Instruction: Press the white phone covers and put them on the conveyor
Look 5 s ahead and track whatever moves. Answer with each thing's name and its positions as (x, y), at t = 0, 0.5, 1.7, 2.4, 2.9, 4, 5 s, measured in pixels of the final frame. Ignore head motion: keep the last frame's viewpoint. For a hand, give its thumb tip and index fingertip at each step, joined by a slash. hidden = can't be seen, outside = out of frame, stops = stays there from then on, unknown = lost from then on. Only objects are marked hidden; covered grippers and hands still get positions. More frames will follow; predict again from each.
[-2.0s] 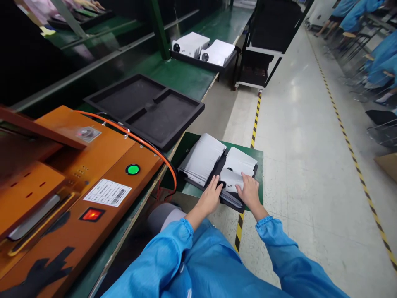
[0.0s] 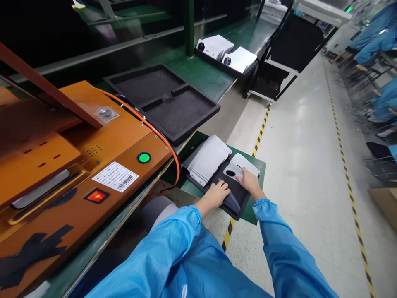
gray foam sheet: (231, 201) (231, 202) (231, 178) (237, 172) (239, 172) (242, 175) (234, 180)
left hand: (223, 201)/(230, 193) (222, 202)/(230, 193) (225, 186)/(222, 169) (231, 171)/(228, 167) (234, 168)/(231, 164) (235, 174)/(233, 165) (202, 230)/(208, 223)
right hand: (237, 176)/(241, 170) (236, 176)/(241, 165) (234, 188)/(237, 178) (233, 187)/(238, 170) (233, 190)/(242, 175) (235, 194)/(249, 184) (209, 200)/(214, 186)

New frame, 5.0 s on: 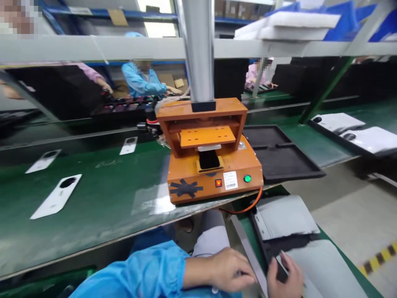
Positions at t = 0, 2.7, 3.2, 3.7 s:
white phone cover: (128, 146) (104, 197) stops
left hand: (256, 287)/(264, 287) (93, 207)/(87, 200) (139, 237)/(141, 215) (144, 186)/(145, 179)
right hand: (273, 264)/(289, 252) (247, 238)/(253, 232) (158, 226)/(148, 224) (148, 184)/(150, 187)

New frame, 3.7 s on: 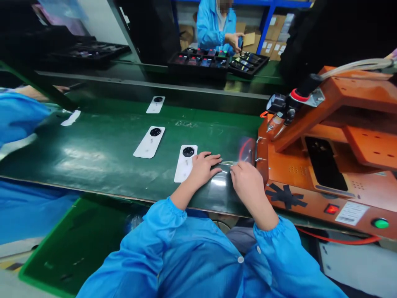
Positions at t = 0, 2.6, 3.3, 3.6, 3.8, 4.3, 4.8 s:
white phone cover: (156, 104) (184, 114) (209, 200) (209, 199) (209, 199) (210, 199) (209, 205)
left hand: (220, 166)/(221, 158) (174, 119)/(176, 109) (207, 228)/(201, 202) (215, 233)/(210, 206) (214, 233)/(210, 208) (212, 228)/(209, 207) (203, 222)/(208, 215)
right hand: (232, 169)/(231, 172) (248, 214)/(248, 224) (217, 173)/(217, 178) (208, 178)/(209, 183) (209, 178)/(209, 181) (210, 178)/(209, 182) (214, 234)/(206, 213)

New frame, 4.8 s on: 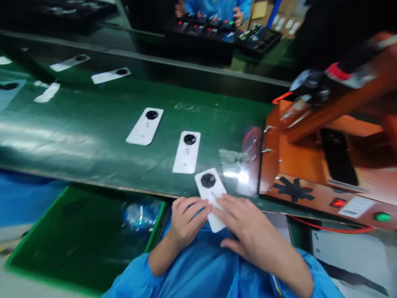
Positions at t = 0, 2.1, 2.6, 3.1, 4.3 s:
white phone cover: (213, 199) (339, 170) (340, 162) (336, 166) (333, 171)
left hand: (206, 215)/(211, 209) (241, 194)/(248, 183) (284, 190)/(272, 160) (283, 191)/(272, 159) (221, 196)/(225, 181)
right hand: (219, 228)/(211, 208) (343, 156)/(353, 145) (369, 222)/(383, 219) (328, 191)/(341, 179) (292, 231)/(299, 233)

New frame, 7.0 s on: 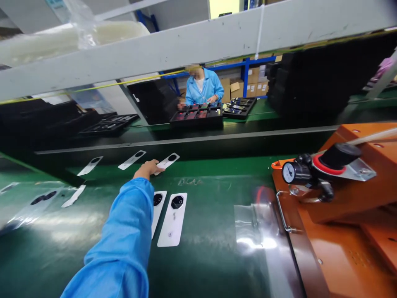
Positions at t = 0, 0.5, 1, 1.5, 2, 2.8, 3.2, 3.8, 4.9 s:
white phone cover: hidden hidden (185, 183) outside outside outside outside outside hidden

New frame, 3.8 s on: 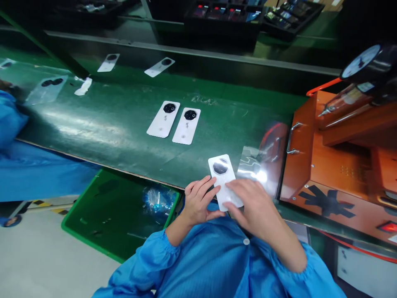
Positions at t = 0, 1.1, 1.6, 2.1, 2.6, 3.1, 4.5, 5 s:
white phone cover: hidden hidden hidden hidden outside hidden (293, 251) (308, 257)
white phone cover: (225, 182) outside outside outside outside outside (392, 179) (380, 181)
left hand: (226, 214)/(221, 186) outside/(375, 213) (391, 222)/(362, 211) (393, 218)/(364, 204) outside outside (299, 257)/(287, 256) (299, 257)/(288, 257)
right hand: (226, 201)/(224, 184) outside outside outside outside outside outside/(395, 179) outside

